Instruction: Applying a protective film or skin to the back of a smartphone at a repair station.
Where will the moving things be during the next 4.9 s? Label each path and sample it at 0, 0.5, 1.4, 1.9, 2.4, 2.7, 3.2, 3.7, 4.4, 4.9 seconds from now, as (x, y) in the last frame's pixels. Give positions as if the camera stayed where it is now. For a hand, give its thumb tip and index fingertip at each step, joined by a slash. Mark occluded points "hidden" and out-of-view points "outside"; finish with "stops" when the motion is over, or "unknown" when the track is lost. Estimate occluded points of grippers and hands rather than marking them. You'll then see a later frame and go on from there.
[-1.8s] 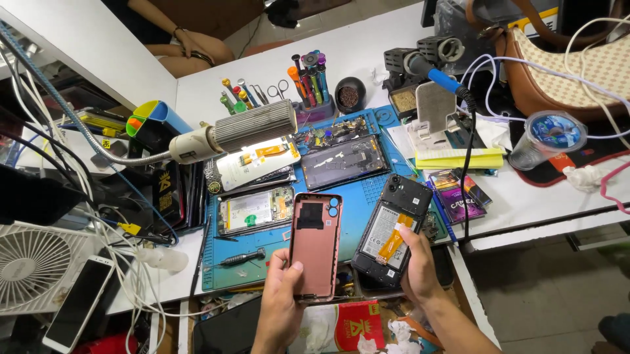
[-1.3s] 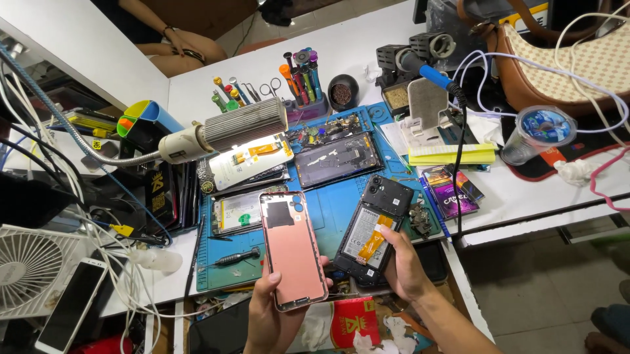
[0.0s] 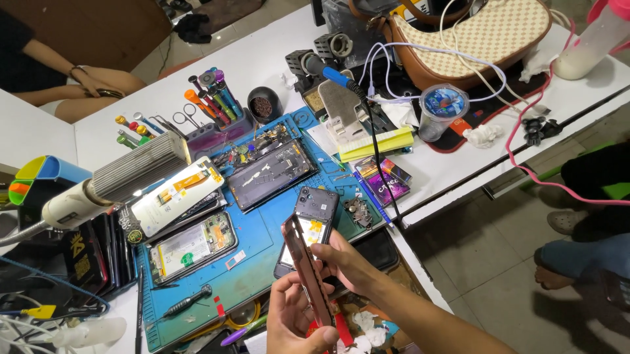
pink phone back cover: (309, 278) (299, 286) (291, 286) (290, 287) (295, 287) (299, 287) (299, 288) (300, 284) stops
black smartphone: (311, 226) (315, 212) (316, 212) (317, 212) (319, 211) (319, 211) (318, 212) (318, 210) (319, 210) (313, 222)
left hand: (335, 318)/(308, 278) (271, 317)/(307, 274) (255, 307)/(320, 284) (257, 311)/(319, 287) (268, 306)/(321, 284) (272, 306)/(325, 284) (270, 304)/(315, 272) (268, 306)/(315, 267) (272, 307)/(307, 269) (298, 307)/(304, 270)
right hand: (312, 247)/(298, 227) (321, 238)/(305, 225) (321, 240)/(293, 237) (323, 240)/(297, 227) (329, 242)/(297, 239) (322, 243)/(298, 241) (319, 244)/(298, 234) (320, 241)/(304, 258) (318, 241)/(315, 251) (319, 243)/(305, 230)

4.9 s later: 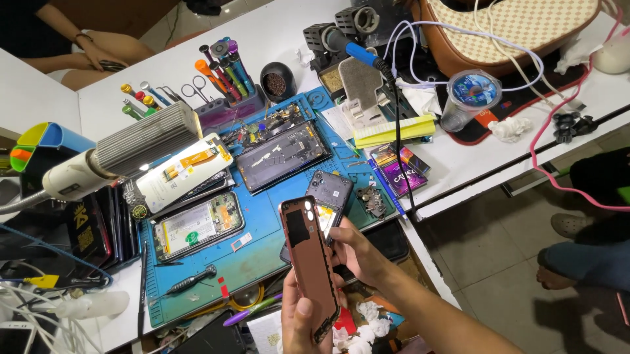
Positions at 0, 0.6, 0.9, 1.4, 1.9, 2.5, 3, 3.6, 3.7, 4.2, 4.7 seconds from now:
pink phone back cover: (310, 267) (243, 251) (234, 235) (221, 207) (239, 210) (315, 249) (309, 255) (303, 268) (308, 267) (313, 264) (313, 263)
black smartphone: (324, 208) (318, 222) (321, 226) (325, 229) (323, 228) (322, 220) stops
left hand: (307, 295)/(312, 256) (257, 289)/(240, 255) (240, 259)/(229, 234) (230, 233)/(220, 212) (248, 246)/(243, 220) (321, 287)/(314, 254) (309, 287)/(305, 258) (296, 291)/(302, 262) (302, 294)/(305, 263) (311, 296)/(308, 264) (311, 295)/(308, 263)
right hand: (330, 231)/(314, 216) (331, 233)/(316, 216) (334, 228)/(320, 215) (341, 230)/(328, 221) (331, 233)/(322, 218) (316, 236)/(312, 221) (311, 240)/(311, 228) (326, 227)/(312, 219) stops

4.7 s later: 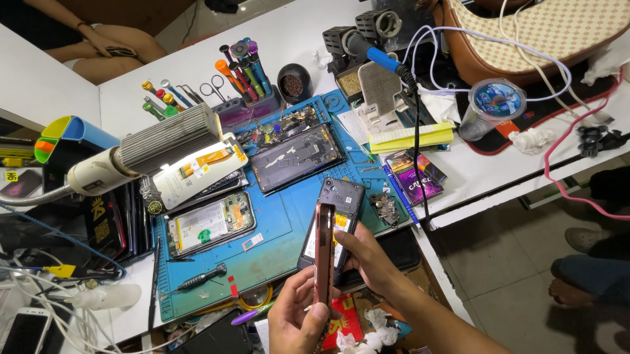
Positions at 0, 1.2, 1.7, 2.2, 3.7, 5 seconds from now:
pink phone back cover: (324, 267) (333, 272) (333, 272) (308, 266) (279, 258) (321, 247)
black smartphone: (339, 222) (330, 227) (330, 228) (334, 229) (340, 239) (323, 247)
left hand: (321, 299)/(318, 267) (342, 307)/(327, 270) (342, 308)/(328, 270) (306, 307)/(300, 270) (281, 285)/(277, 252) (342, 279)/(297, 244)
right hand: (336, 232)/(323, 225) (338, 230)/(328, 221) (340, 230)/(328, 221) (345, 225)/(331, 228) (347, 235)/(339, 239) (349, 237)/(311, 235)

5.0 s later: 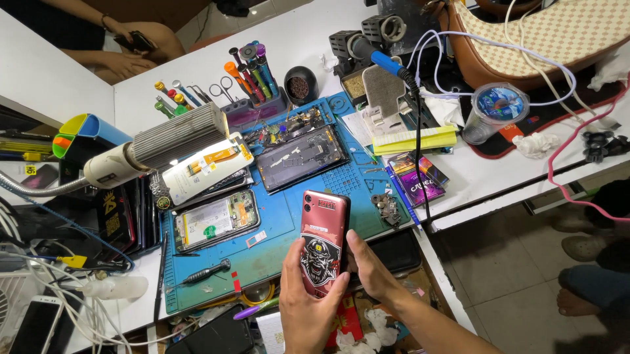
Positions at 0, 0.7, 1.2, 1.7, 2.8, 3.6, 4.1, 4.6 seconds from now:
pink phone back cover: (323, 243) (325, 245) (332, 242) (339, 237) (345, 237) (334, 249) (337, 243) (358, 232)
black smartphone: (325, 243) (325, 245) (332, 242) (339, 237) (345, 237) (334, 249) (337, 243) (356, 232)
left hand: (343, 275)/(300, 240) (354, 280)/(305, 241) (306, 267)/(312, 264) (323, 277)/(325, 261) (345, 273)/(320, 237) (297, 215)/(312, 209) (312, 223)/(320, 213) (344, 257)/(342, 239)
right hand: (350, 233)/(314, 231) (332, 242)/(313, 236) (347, 231)/(320, 228) (357, 223)/(329, 214) (366, 219)/(349, 202) (348, 237)/(336, 234) (355, 229)/(339, 219) (377, 215)/(353, 208)

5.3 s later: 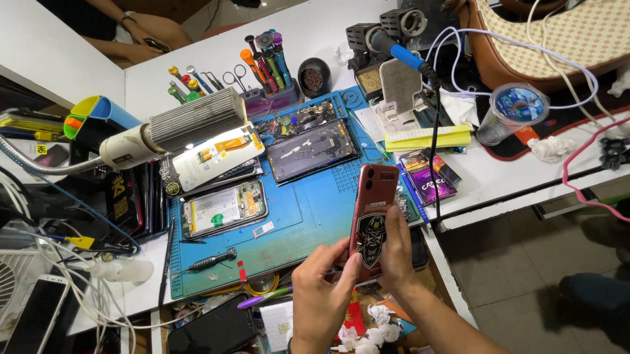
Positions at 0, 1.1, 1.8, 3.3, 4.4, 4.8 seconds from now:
pink phone back cover: (373, 224) (350, 232) hidden hidden hidden hidden
black smartphone: (371, 224) (350, 232) (322, 227) (306, 254) stops
left hand: (357, 255)/(357, 237) (332, 265)/(328, 245) (317, 274)/(313, 246) (306, 259)/(262, 219) (312, 253)/(276, 204) (320, 254)/(257, 204)
right hand: (395, 210)/(380, 190) (366, 220)/(327, 216) (342, 243)/(350, 193) (327, 242)/(291, 256) (350, 249)/(322, 246) (328, 261)/(296, 252)

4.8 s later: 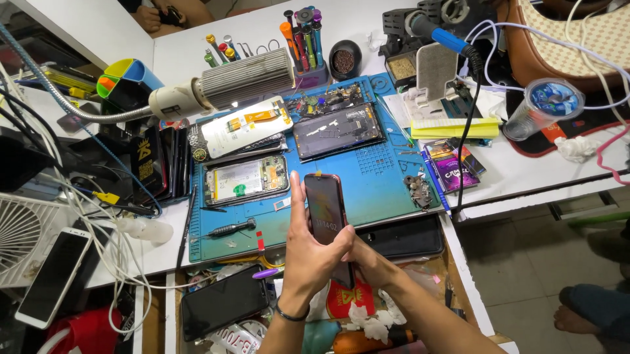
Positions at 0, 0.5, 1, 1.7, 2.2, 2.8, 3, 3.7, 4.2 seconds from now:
black smartphone: (329, 226) (333, 225) (343, 227) (336, 232) (334, 232) stops
left hand: (349, 226)/(289, 172) (336, 228)/(288, 175) (311, 222)/(298, 183) (305, 217)/(301, 190) (306, 217)/(300, 181) (311, 209)/(308, 185) (297, 223)/(297, 235) (297, 235)/(291, 251) (307, 237)/(299, 254)
right hand: (348, 239)/(316, 229) (353, 245)/(320, 230) (369, 205)/(316, 221) (362, 218)/(311, 222) (358, 223)/(309, 221) (357, 223)/(309, 221) (358, 220)/(308, 227) (354, 223)/(307, 235) (349, 226)/(310, 237)

